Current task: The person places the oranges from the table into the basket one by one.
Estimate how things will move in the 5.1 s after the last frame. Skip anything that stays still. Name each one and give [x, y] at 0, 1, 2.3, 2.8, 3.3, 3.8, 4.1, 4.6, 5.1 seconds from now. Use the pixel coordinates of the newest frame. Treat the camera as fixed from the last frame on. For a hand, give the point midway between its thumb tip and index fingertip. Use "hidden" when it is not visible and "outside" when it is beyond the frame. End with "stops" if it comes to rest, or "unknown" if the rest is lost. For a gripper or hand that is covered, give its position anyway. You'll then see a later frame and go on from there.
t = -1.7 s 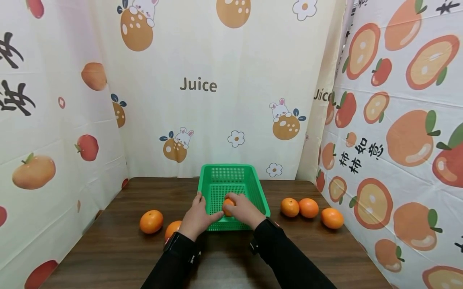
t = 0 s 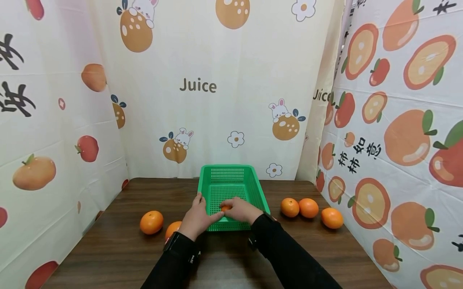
right hand: [220, 212] [219, 213] [217, 213] [217, 214] [218, 214] [219, 212] [219, 212] [223, 212] [233, 212]

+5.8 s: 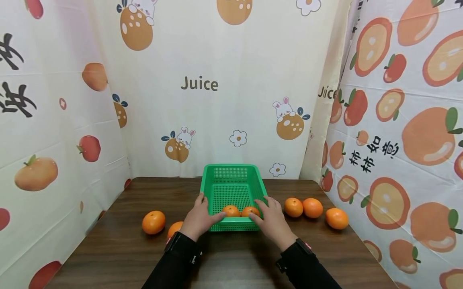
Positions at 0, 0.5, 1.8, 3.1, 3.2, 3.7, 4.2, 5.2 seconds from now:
orange: [293, 207] [293, 207] [293, 207] hidden hidden hidden hidden [285, 214]
right hand: [252, 209] [266, 206] [285, 198] [280, 213] [280, 215] stops

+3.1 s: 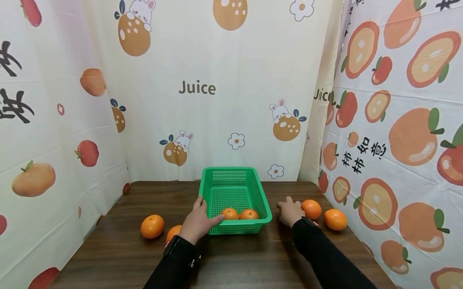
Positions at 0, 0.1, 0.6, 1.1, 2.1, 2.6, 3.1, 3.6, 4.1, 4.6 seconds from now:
orange: hidden hidden hidden hidden [284, 214] [284, 211] [282, 205] [280, 199] [273, 195] [265, 194]
right hand: [279, 214] [279, 216] [277, 218] [277, 220] [277, 218] [277, 214] [276, 207] [274, 201] [267, 197] [259, 196]

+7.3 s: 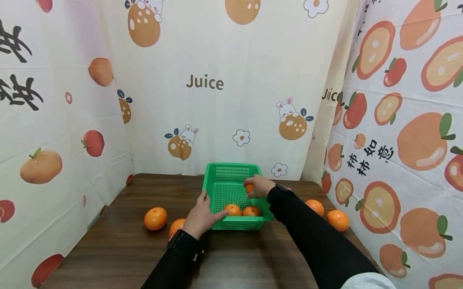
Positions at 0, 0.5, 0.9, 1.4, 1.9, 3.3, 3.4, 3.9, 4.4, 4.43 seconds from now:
orange: [252, 189] [250, 189] [251, 192] [251, 192] [251, 194] [250, 200] stops
right hand: [245, 194] [243, 190] [243, 190] [245, 192] [247, 194] [246, 203] stops

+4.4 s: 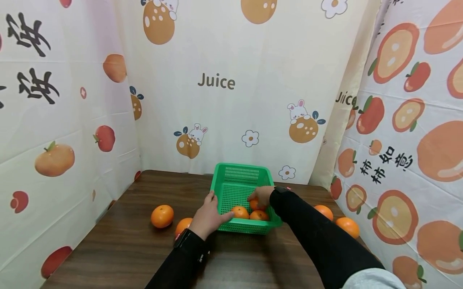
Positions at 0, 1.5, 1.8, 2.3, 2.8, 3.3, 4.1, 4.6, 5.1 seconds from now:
right hand: [253, 206] [254, 207] [255, 207] [258, 206] [262, 205] [269, 204] [278, 204] [313, 208] [342, 205]

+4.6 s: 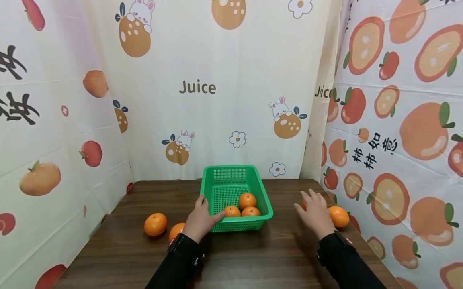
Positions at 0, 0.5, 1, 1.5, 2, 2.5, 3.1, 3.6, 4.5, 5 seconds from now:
orange: [338, 217] [338, 217] [338, 217] [334, 215] [336, 217] [336, 221] [335, 226] [332, 227] [326, 229] [322, 231]
right hand: [300, 200] [327, 194] [329, 205] [326, 214] [328, 216] [327, 223] [326, 225] [324, 221] [319, 229] [314, 233]

